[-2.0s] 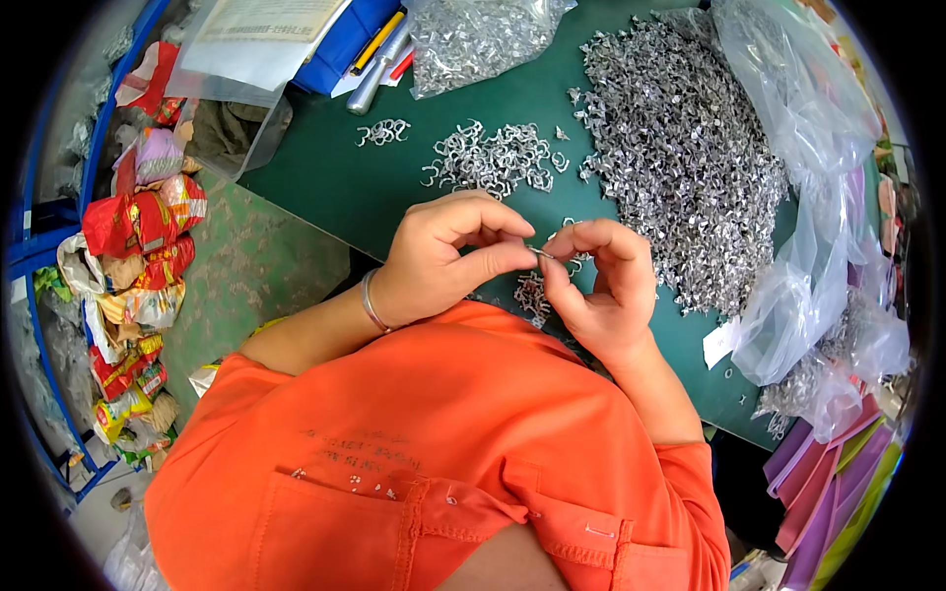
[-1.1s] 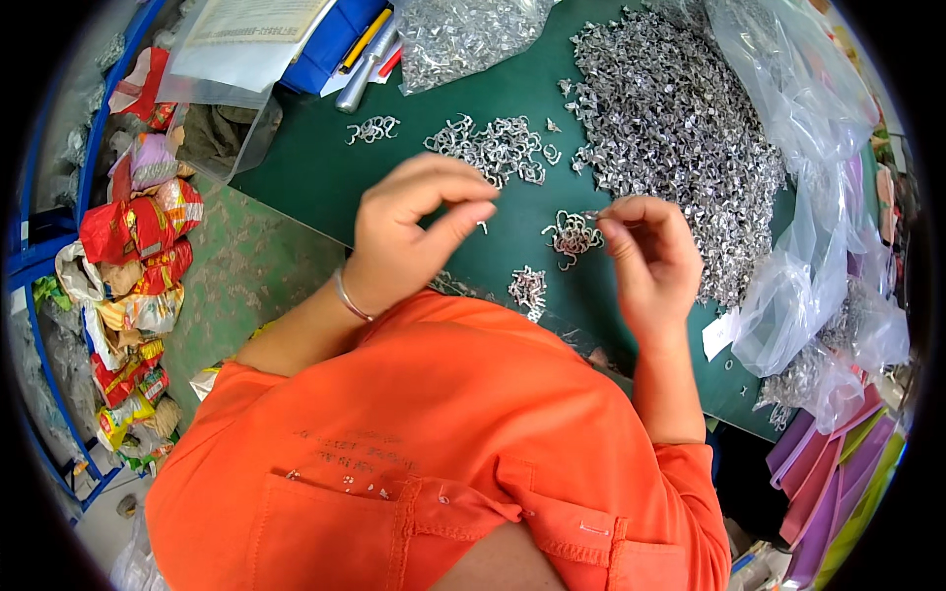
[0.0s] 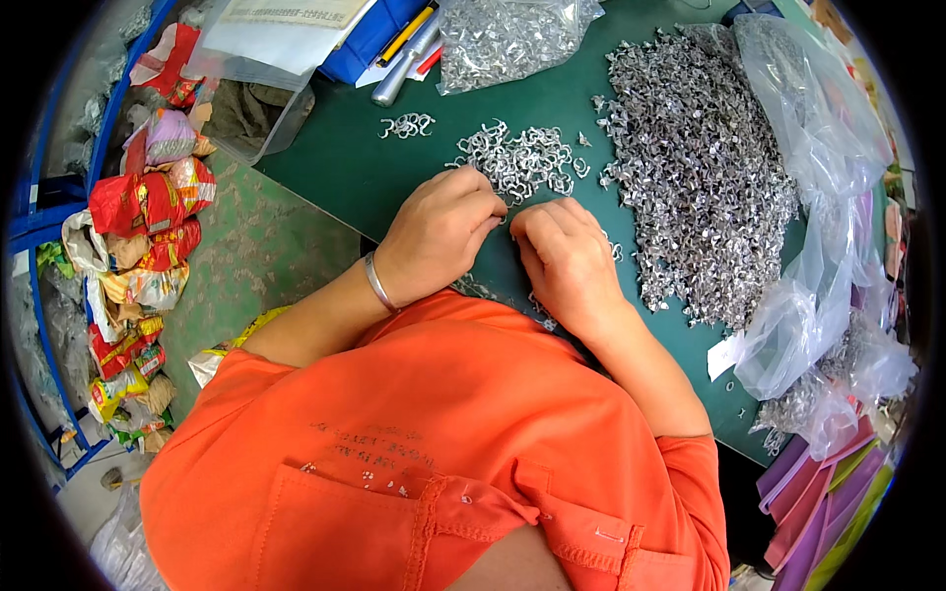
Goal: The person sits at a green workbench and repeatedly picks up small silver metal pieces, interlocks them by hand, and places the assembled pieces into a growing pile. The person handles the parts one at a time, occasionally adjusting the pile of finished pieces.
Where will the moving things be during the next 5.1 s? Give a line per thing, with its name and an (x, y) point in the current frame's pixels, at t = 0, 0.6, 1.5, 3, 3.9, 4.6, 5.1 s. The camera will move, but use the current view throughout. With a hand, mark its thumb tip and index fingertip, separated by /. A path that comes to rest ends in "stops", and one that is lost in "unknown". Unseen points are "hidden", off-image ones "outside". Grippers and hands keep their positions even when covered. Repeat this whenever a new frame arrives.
small silver metal hook: (506, 220) (544, 244) hidden hidden hidden hidden hidden
small silver metal hook: hidden hidden (498, 225) (550, 257) hidden hidden (396, 155)
small silver metal hook: hidden hidden hidden hidden hidden (501, 197) (518, 211)
left hand: (493, 219)/(499, 209) (527, 251)/(535, 235) (485, 233)/(489, 217) (527, 275)/(542, 251) (409, 142)/(404, 133) (459, 190)/(457, 173) (496, 208)/(500, 201)
right hand: (527, 238)/(522, 226) (552, 250)/(563, 241) (574, 299)/(578, 300) (555, 259)/(570, 250) (560, 206)/(552, 197) (521, 221)/(508, 204) (524, 224)/(535, 195)

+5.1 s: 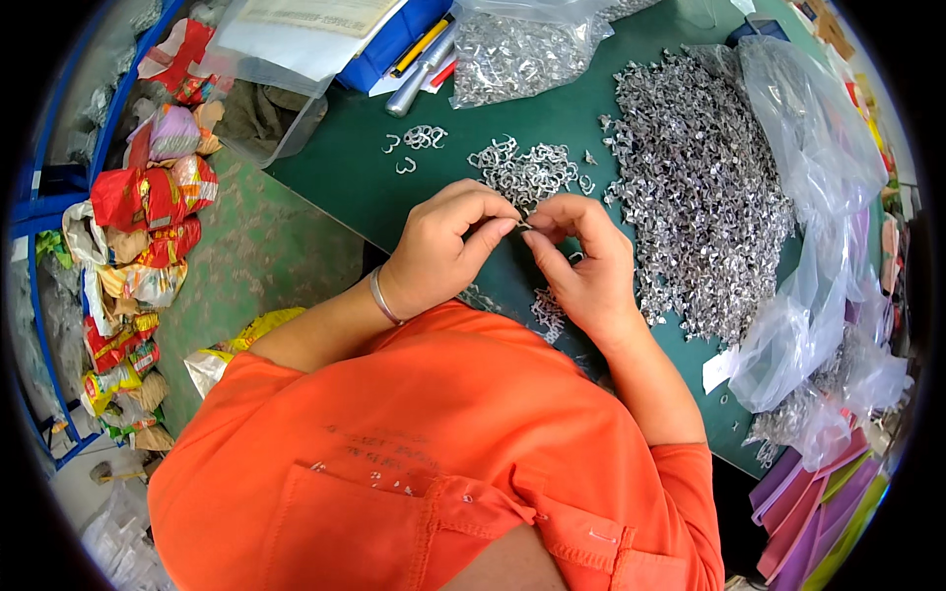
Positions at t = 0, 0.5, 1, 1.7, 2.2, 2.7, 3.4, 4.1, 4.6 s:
small silver metal hook: (523, 225) (564, 247) (587, 254) hidden hidden hidden hidden hidden hidden
small silver metal hook: hidden hidden (489, 228) (491, 228) (498, 227) (528, 235) (548, 251) (602, 269) hidden
left hand: (502, 221)/(506, 215) (489, 229)/(492, 220) (481, 228)/(485, 217) (478, 228)/(478, 225) (486, 226)/(487, 216) (521, 241)/(524, 216) (530, 248)/(537, 236) (487, 215)/(495, 207) (500, 252)/(499, 241)
right hand: (529, 237)/(541, 210) (566, 256)/(587, 239) (603, 256)/(597, 235) (613, 259)/(614, 248) (556, 255)/(556, 242) (536, 243)/(552, 220) (550, 258)/(582, 234) (611, 271)/(612, 265) (554, 232)/(550, 216)

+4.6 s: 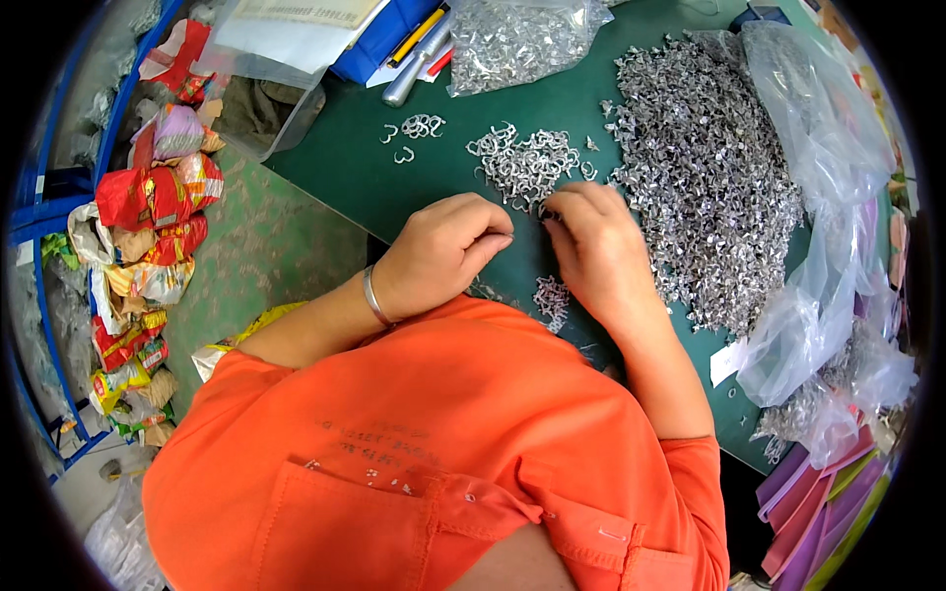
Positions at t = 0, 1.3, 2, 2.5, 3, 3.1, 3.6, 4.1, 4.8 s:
small silver metal hook: (544, 211) (736, 424) hidden hidden hidden hidden hidden hidden hidden
small silver metal hook: hidden hidden hidden hidden hidden hidden (592, 195) (726, 294) (724, 390)
left hand: (503, 242)/(503, 231) (511, 202)/(516, 198) (518, 222)/(529, 212) (513, 214)/(521, 202) (515, 220)/(526, 201) (523, 214)/(531, 194) (520, 223)/(526, 206) (518, 218)/(521, 211) (499, 199)/(508, 189)
right hand: (559, 221)/(554, 205) (741, 426)/(742, 423) (596, 256)/(600, 247) (557, 232)/(559, 224) (583, 209)/(578, 202) (586, 189)/(581, 181) (595, 202)/(590, 183) (728, 297)/(728, 284) (725, 398)/(727, 395)

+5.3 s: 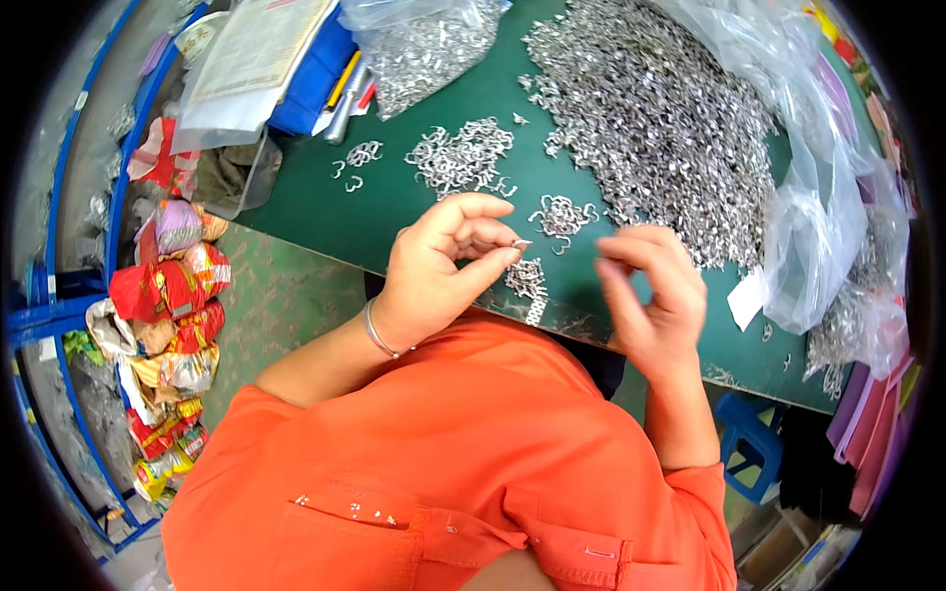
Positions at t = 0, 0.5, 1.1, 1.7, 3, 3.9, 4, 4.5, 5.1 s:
small silver metal hook: hidden hidden hidden hidden (504, 174) (514, 176) (515, 175) (504, 221) hidden
left hand: (507, 252)/(507, 206) (500, 259)/(499, 251) (490, 258)/(490, 246) (480, 245)/(479, 233) outside outside outside (494, 232)/(489, 200) (448, 213)/(455, 206)
right hand: (602, 262)/(607, 245) (520, 240)/(513, 223) (523, 240)/(523, 230) (574, 200)/(567, 189) (521, 182)/(513, 171) (526, 177)/(528, 176) (527, 178)/(528, 176) (513, 225)/(509, 211) (605, 220)/(596, 188)

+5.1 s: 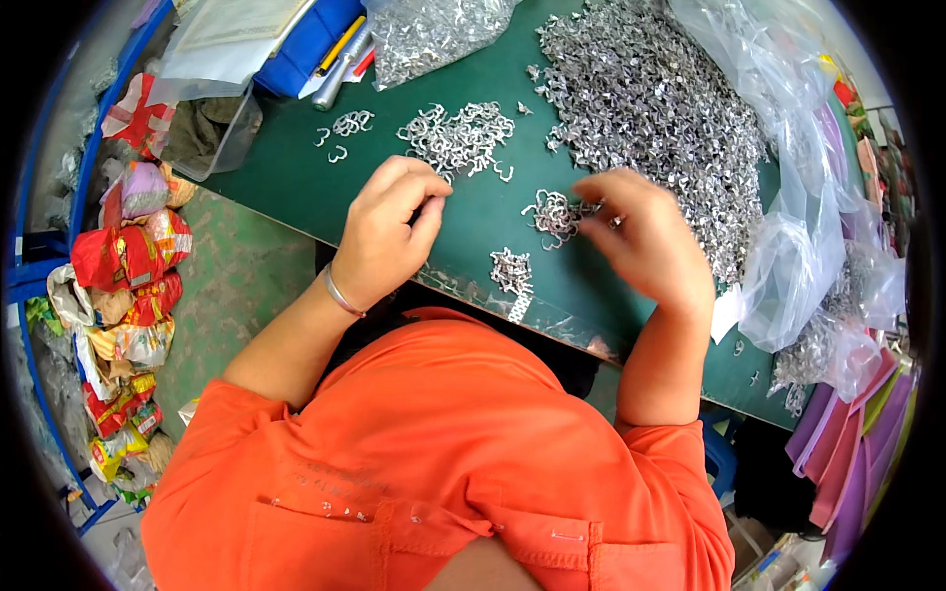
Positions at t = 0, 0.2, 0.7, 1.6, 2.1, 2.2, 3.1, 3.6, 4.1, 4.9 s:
small silver metal hook: hidden (448, 182) (446, 191) (448, 192) (504, 229) (507, 235) (508, 220) (556, 197) hidden hidden
small silver metal hook: hidden hidden hidden hidden hidden hidden hidden (445, 190) (456, 189) (488, 208)
left hand: (435, 196)/(444, 189) (430, 195)/(441, 187) (432, 196)/(439, 190) (454, 204)/(453, 190) (479, 241)/(483, 233) (476, 243)/(483, 235) (482, 222)/(480, 210) (442, 199)/(441, 180) (437, 196)/(446, 188) (475, 218)/(475, 194)
right hand: (596, 221)/(592, 188) (632, 210)/(627, 189) (598, 222)/(598, 195) (522, 189)/(508, 173) (507, 233)/(515, 194) (509, 238)/(521, 194) (543, 214)/(540, 196) (573, 205)/(570, 193) (532, 214)/(529, 199) (503, 216)/(511, 179)

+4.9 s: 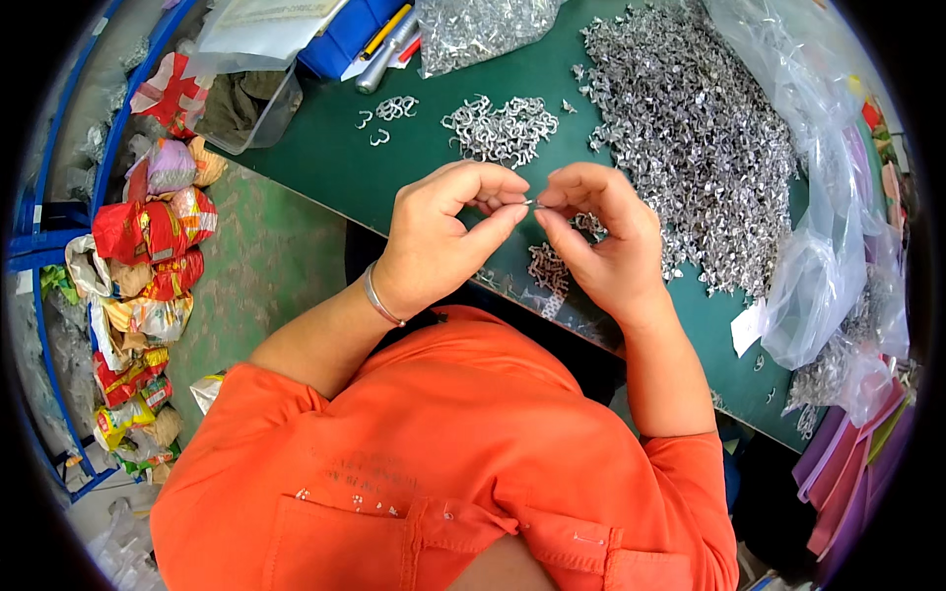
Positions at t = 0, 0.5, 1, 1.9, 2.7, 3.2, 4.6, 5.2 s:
small silver metal hook: (529, 202) (540, 213) (546, 215) (886, 136) hidden hidden hidden hidden
left hand: (515, 212)/(517, 187) (518, 225)/(524, 207) (521, 224)/(524, 207) (480, 191)/(486, 172) (466, 182)/(477, 164) (473, 190)/(494, 169) (481, 204)/(479, 199) (489, 214)/(482, 206)
right hand: (543, 212)/(554, 175) (550, 217)/(566, 181) (557, 217)/(572, 197) unknown

